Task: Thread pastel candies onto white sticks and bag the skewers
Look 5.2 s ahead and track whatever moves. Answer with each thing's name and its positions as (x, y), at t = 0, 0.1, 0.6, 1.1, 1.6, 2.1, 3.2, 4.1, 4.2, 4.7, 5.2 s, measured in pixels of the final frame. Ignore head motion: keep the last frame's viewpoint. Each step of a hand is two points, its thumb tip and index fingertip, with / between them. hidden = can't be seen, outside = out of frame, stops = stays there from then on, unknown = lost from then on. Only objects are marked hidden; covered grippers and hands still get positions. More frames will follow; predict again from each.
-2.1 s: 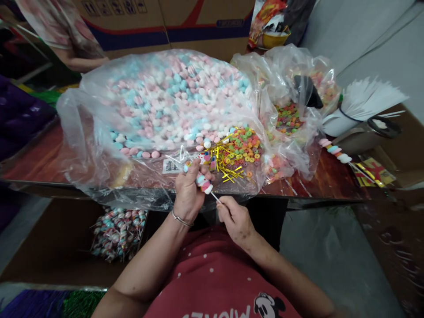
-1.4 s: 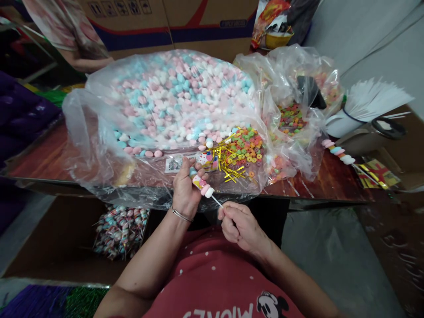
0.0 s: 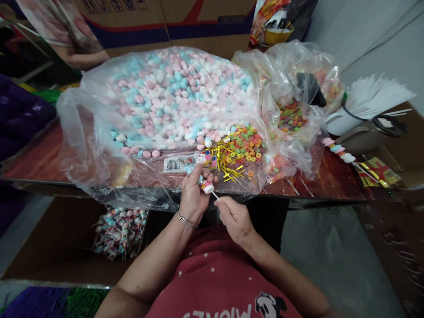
pastel candy skewer: (203, 181) (201, 182) (202, 182) (201, 182) (200, 179) (201, 180) (206, 187) (209, 181) (210, 179) (211, 175) (219, 181)
clear printed candy bag: (198, 178) (197, 177) (197, 178) (198, 180) (196, 174) (198, 177) (203, 181) (206, 176) (206, 175) (208, 172) (218, 178)
left hand: (203, 162)/(202, 171) (201, 160)/(200, 168) (196, 158)/(195, 168) (194, 162)/(200, 166) (213, 175)/(216, 172) (197, 156)/(197, 163) (209, 166)/(207, 173) (216, 171)/(218, 175) (219, 175)/(220, 176) (225, 188)/(234, 195) (231, 202)/(231, 210)
right hand: (220, 203)/(213, 207) (220, 202)/(213, 210) (226, 206)/(218, 200) (221, 204)/(219, 213) (220, 195)/(218, 205) (221, 201)/(219, 207) (216, 198)/(213, 198) (224, 205)/(225, 218) (223, 203)/(225, 216) (222, 201)/(223, 213) (223, 194)/(223, 204)

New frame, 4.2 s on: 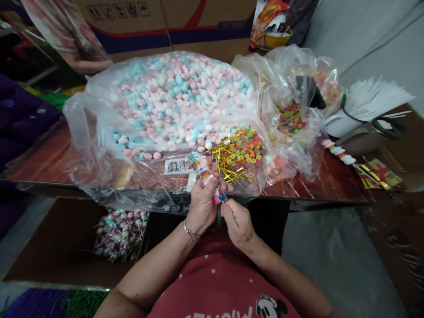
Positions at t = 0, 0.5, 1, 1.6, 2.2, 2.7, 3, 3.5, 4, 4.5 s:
pastel candy skewer: (210, 181) (211, 177) (219, 183) (200, 230) (201, 214) (202, 201) (204, 200) (212, 202) (212, 202) (208, 211)
clear printed candy bag: (207, 177) (209, 174) (218, 180) (198, 231) (200, 215) (202, 203) (203, 202) (211, 204) (211, 204) (206, 213)
gold twist tie: hidden hidden hidden hidden hidden hidden hidden (219, 182) (219, 185) (220, 194)
left hand: (219, 177)/(220, 178) (225, 190)/(235, 196) (231, 204)/(231, 212) (221, 217)/(225, 223) (219, 219)/(216, 225) (213, 187)/(207, 193) (215, 184)/(210, 189) (221, 186)/(215, 187) (220, 185)/(215, 187) (225, 206)/(227, 204)
right hand: (223, 205)/(225, 218) (223, 202)/(223, 214) (224, 196)/(223, 206) (216, 224)/(219, 227) (224, 219)/(227, 224) (234, 161)/(233, 163) (235, 160)/(231, 162) (221, 185)/(221, 192) (223, 186)/(222, 194) (223, 203)/(224, 202)

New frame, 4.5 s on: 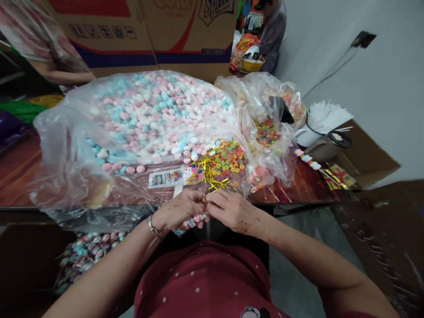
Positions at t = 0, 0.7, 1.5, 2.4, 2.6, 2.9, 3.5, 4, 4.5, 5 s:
pastel candy skewer: (193, 222) (195, 201) (196, 177) outside hidden hidden hidden hidden hidden hidden
clear printed candy bag: (191, 223) (194, 200) (197, 174) outside hidden hidden hidden hidden hidden hidden
clear printed candy bag: hidden hidden hidden hidden hidden hidden (191, 185) (193, 201) (199, 201) (201, 210)
left hand: (210, 215)/(212, 213) (204, 213)/(206, 217) (178, 172)/(203, 190) (57, 214)/(40, 223) unknown
right hand: (208, 212)/(210, 211) (210, 215)/(207, 211) (204, 186)/(200, 191) (187, 173)/(188, 176) (187, 168)/(188, 171) (184, 167)/(184, 170) (202, 180)/(200, 180) (207, 187)/(210, 193) (294, 171)/(288, 167) (323, 173)/(321, 175)

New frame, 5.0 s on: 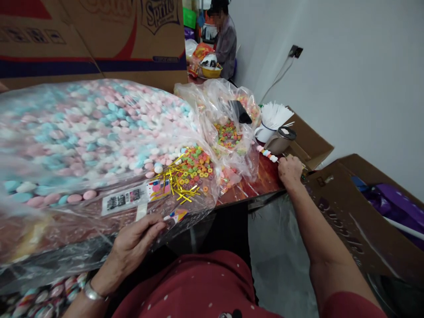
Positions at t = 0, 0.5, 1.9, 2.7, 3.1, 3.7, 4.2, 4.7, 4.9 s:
pastel candy skewer: (268, 155) (241, 173) (187, 218) (182, 239) (168, 256) (161, 230) (163, 252) (153, 268) (159, 254)
clear printed candy bag: (166, 224) (165, 221) (149, 241) (170, 257) (163, 262) (158, 234) (160, 256) (149, 272) (150, 266)
left hand: (164, 225)/(166, 226) (158, 222)/(161, 225) (160, 229)/(160, 237) (191, 245)/(191, 228) (179, 229)/(178, 238) (157, 216)/(161, 223) (166, 229)/(166, 237) (169, 239)/(176, 249) (174, 230)/(171, 245)
right hand: (280, 163)/(279, 165) (259, 181)/(255, 181) (210, 205)/(206, 206) (189, 226)/(196, 227) (178, 231)/(189, 229) (163, 231)/(168, 198) (169, 234)/(173, 224) (173, 238)/(171, 242) (178, 223)/(175, 229)

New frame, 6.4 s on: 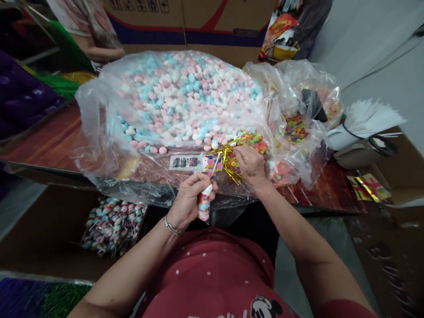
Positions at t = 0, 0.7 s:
pastel candy skewer: (205, 201) (217, 205)
clear printed candy bag: (205, 204) (217, 208)
gold twist tie: (233, 153) (226, 185)
left hand: (214, 181)/(207, 185) (228, 186)/(222, 185)
right hand: (236, 152)/(232, 155) (232, 185)/(229, 191)

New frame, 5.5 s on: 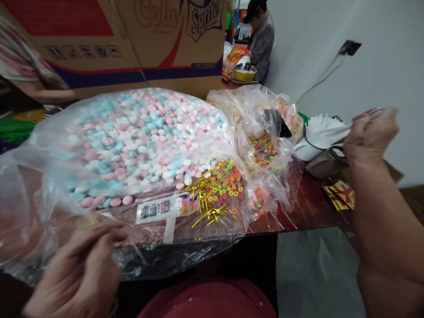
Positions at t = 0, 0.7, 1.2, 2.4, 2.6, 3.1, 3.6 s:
bunch of white sticks: (364, 117) (200, 207) (207, 249) (203, 250) (201, 249) (199, 251) (198, 246)
right hand: (366, 103)/(372, 112) (216, 253)/(214, 230) (210, 222)/(207, 224) (212, 224)/(214, 229) (210, 224)/(213, 228) (208, 225)/(209, 233) (224, 209)/(224, 217)

